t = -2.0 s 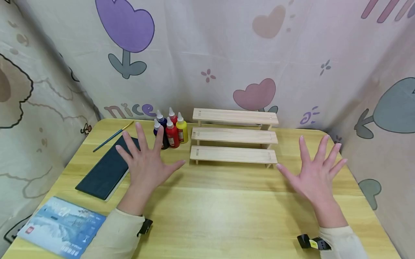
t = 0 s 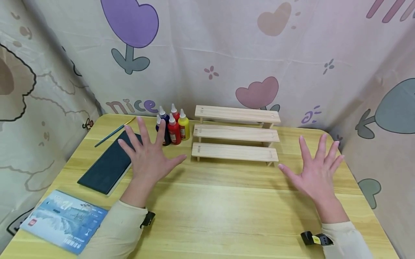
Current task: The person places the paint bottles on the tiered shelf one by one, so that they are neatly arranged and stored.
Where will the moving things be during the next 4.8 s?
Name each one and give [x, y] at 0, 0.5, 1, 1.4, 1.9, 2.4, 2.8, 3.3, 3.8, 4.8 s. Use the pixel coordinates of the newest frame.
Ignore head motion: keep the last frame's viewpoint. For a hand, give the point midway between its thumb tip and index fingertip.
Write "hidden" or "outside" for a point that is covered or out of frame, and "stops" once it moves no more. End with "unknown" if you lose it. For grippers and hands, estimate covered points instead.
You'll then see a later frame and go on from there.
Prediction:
blue paint bottle: [163, 134] [163, 134] [163, 134] [161, 130] [162, 130] [161, 130] [162, 132] [165, 133] [182, 117] [211, 95]
left hand: [169, 140] [163, 131] [157, 125] [158, 124] [156, 126] [157, 126] [156, 127] [159, 128] [178, 112] [211, 88]
right hand: [289, 154] [290, 147] [276, 140] [268, 142] stops

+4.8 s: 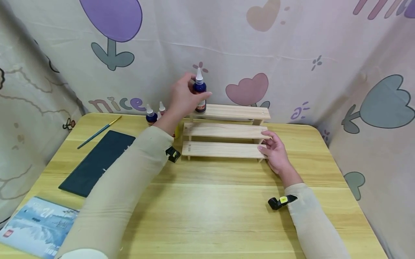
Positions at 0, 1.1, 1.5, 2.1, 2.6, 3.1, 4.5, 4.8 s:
left hand: [200, 85] [201, 83] [195, 81] [168, 89] [141, 100] [144, 110] [134, 110] [135, 113]

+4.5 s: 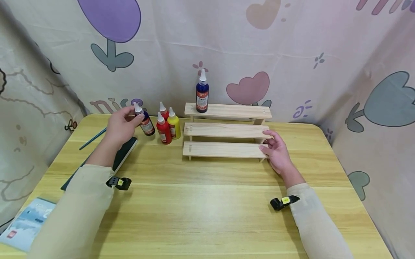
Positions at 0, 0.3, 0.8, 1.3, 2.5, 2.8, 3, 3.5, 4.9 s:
blue paint bottle: [145, 122] [144, 125] [158, 126] [192, 117] [258, 93] [260, 94] stops
left hand: [134, 111] [135, 113] [152, 114] [188, 105] [262, 80] [266, 82] [266, 84] [266, 84] [238, 106]

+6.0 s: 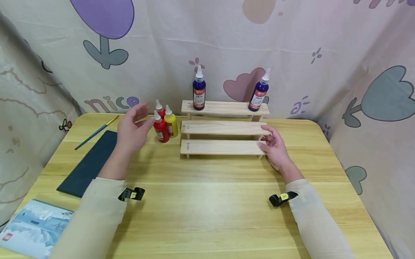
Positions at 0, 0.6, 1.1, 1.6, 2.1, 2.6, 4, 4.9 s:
red paint bottle: [161, 128] [161, 128] [160, 130] [159, 131] [167, 120] [184, 110] [199, 115] [198, 114]
left hand: [145, 111] [152, 118] [152, 120] [150, 117] [158, 107] [177, 97] [194, 103] [150, 94]

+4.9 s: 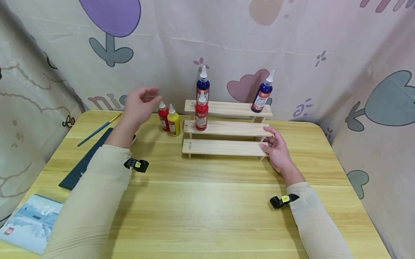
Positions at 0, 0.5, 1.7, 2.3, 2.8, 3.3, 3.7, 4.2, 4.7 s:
red paint bottle: [164, 118] [164, 118] [159, 119] [158, 119] [156, 123] [157, 132] [173, 138] [208, 135] [241, 129]
left hand: [154, 93] [158, 104] [153, 109] [151, 109] [147, 112] [149, 122] [167, 129] [206, 127] [242, 118]

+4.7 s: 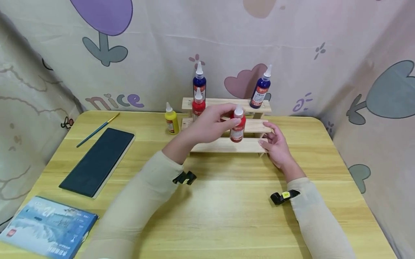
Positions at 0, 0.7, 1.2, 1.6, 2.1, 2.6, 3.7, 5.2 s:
red paint bottle: [238, 126] [252, 112] [258, 112] stops
left hand: [239, 115] [256, 100] [262, 100] [264, 100] [259, 101] [248, 112] [201, 139] [164, 109]

